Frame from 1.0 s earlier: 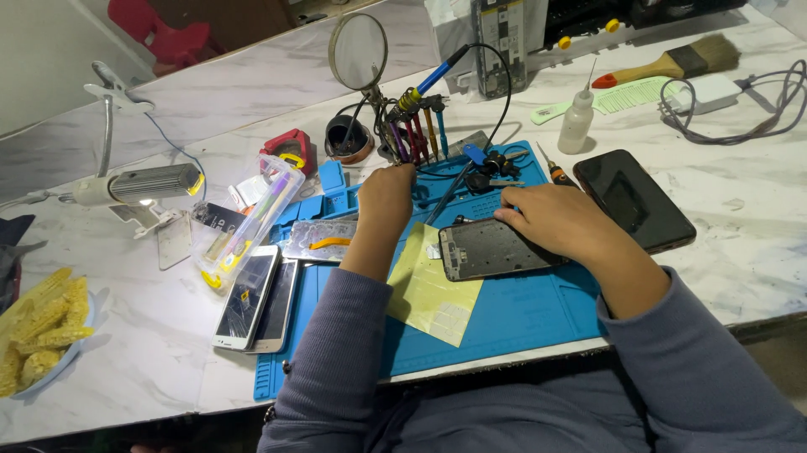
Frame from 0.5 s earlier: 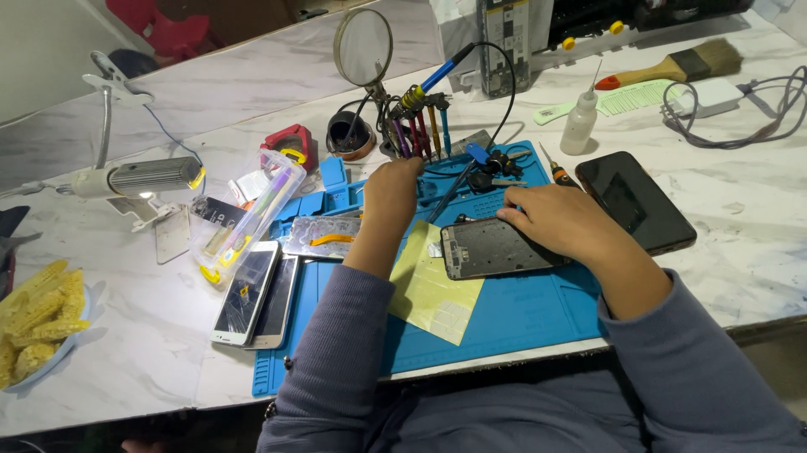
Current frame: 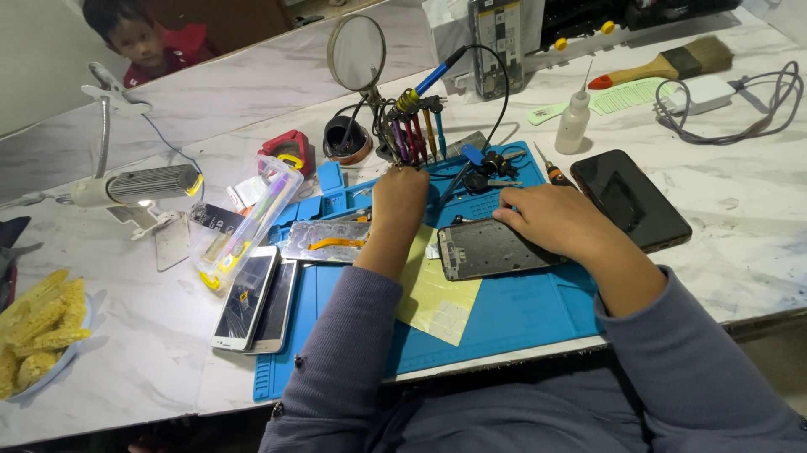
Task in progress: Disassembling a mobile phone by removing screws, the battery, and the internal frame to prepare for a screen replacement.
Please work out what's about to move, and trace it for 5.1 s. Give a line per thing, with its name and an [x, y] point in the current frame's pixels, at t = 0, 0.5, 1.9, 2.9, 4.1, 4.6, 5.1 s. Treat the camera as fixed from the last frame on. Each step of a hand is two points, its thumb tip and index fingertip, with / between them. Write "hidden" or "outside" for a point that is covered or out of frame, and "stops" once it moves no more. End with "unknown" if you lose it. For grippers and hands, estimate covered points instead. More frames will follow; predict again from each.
left hand: [407, 186]/[416, 189] [416, 186]/[422, 189] [320, 188]/[321, 183] [411, 183]/[415, 180] [413, 180]/[420, 179] stops

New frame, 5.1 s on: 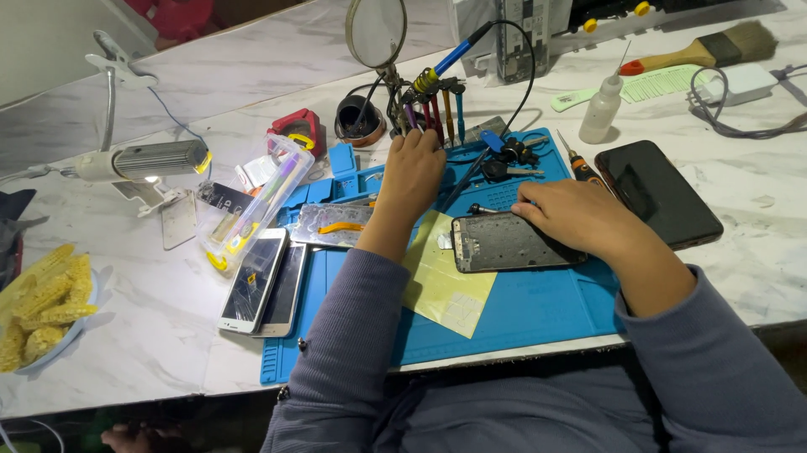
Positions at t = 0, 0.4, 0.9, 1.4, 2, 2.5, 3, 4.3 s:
left hand: [429, 162]/[435, 165] [378, 154]/[377, 152] [325, 181]/[323, 174] [342, 167]/[343, 165] [426, 179]/[439, 174] [438, 180]/[456, 164] [438, 175]/[455, 161] [438, 170]/[451, 169]

